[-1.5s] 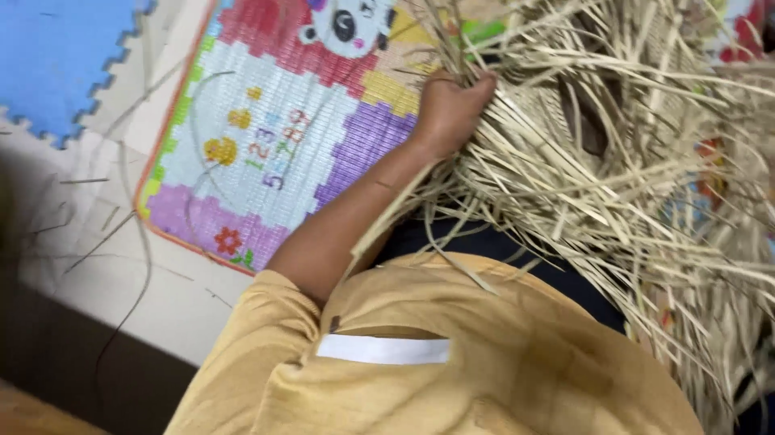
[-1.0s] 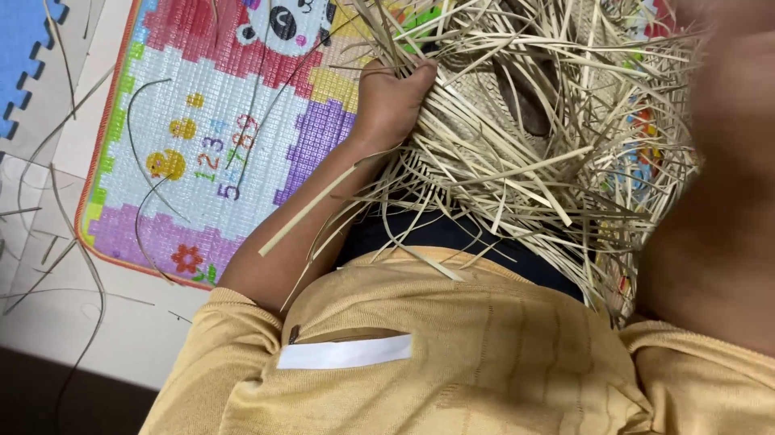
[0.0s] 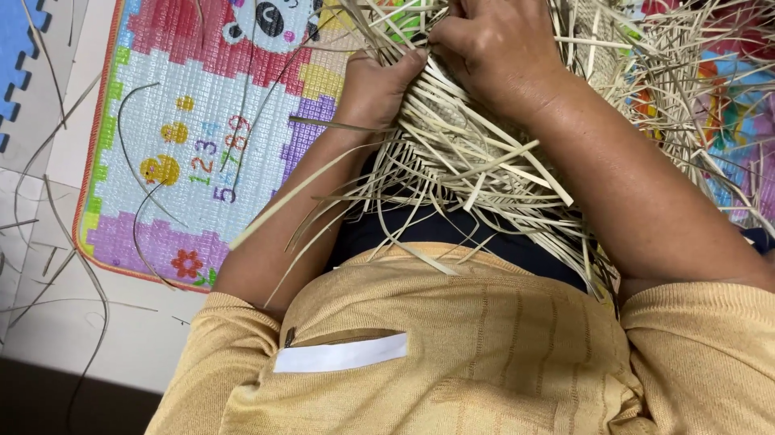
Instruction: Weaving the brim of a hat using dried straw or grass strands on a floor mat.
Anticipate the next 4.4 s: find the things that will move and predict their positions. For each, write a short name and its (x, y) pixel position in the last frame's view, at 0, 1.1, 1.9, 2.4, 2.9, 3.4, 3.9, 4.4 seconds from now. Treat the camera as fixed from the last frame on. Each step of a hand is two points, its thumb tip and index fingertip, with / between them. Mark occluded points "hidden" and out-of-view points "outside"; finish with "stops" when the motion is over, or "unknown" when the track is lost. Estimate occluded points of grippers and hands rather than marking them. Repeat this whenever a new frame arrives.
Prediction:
left hand: (422, 57)/(414, 64) (414, 63)/(412, 69) (415, 69)/(411, 75) (409, 71)/(409, 83) (408, 62)/(414, 73) (410, 66)/(414, 73) (415, 61)/(412, 70) (414, 69)/(418, 80)
right hand: (437, 44)/(443, 46) (437, 49)/(426, 35) (432, 66)/(424, 53) (408, 58)/(412, 50) (428, 67)/(426, 65) (434, 72)/(430, 69) (426, 60)/(423, 54) (417, 54)/(419, 52)

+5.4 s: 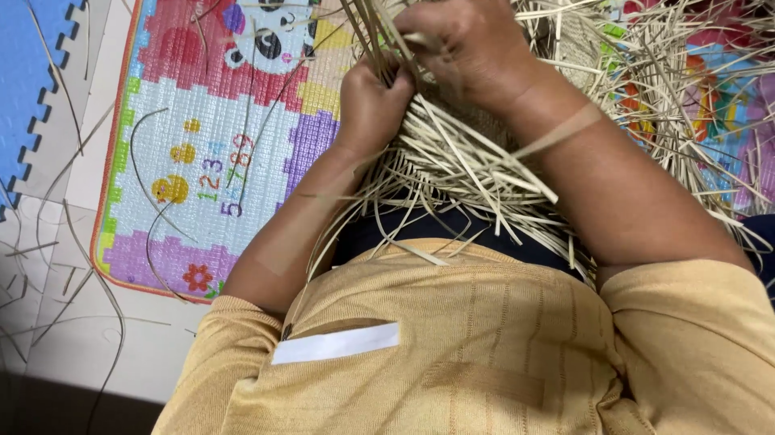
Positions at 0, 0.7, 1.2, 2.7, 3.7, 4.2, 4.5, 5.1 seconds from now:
partly woven straw hat: (496, 123) (497, 125) (496, 114) (479, 122) stops
left hand: (409, 78)/(414, 78) (403, 72)/(399, 81) (405, 72)/(399, 100) (388, 104)/(380, 118) (384, 108)/(383, 115) (382, 113)/(385, 118) (386, 115)/(383, 120) (383, 108)/(384, 115)
right hand: (396, 43)/(396, 50) (428, 86)/(438, 90) (470, 136)/(469, 132) (439, 106)/(441, 91) (401, 89)/(392, 99) (402, 97)/(389, 102) (382, 106)/(383, 98) (404, 106)/(394, 116)

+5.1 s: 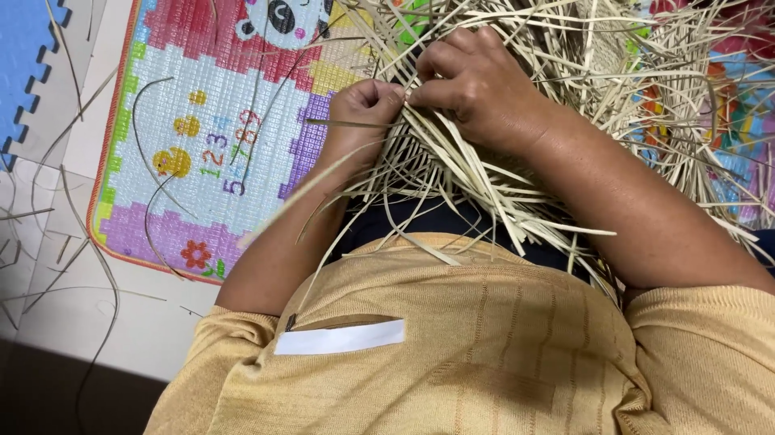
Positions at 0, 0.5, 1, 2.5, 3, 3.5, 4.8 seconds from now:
left hand: (402, 95)/(403, 102) (404, 97)/(403, 106) (406, 89)/(410, 95) (412, 94)/(412, 83) (416, 90)/(418, 87) (416, 84)/(416, 84) (412, 81)/(407, 82)
right hand: (425, 94)/(414, 104) (412, 85)/(409, 85) (430, 103)/(415, 100) (414, 87)/(412, 83) (415, 71)/(412, 68) (427, 87)/(421, 86) (417, 30)/(414, 32)

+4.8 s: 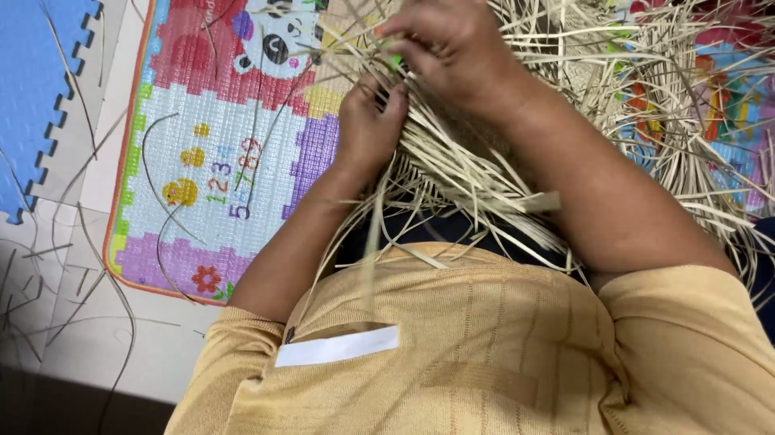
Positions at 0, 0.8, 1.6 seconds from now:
left hand: (398, 96)/(394, 97) (408, 71)/(409, 87) (406, 68)/(411, 80)
right hand: (395, 48)/(392, 51) (434, 68)/(446, 73) (423, 92)/(439, 59)

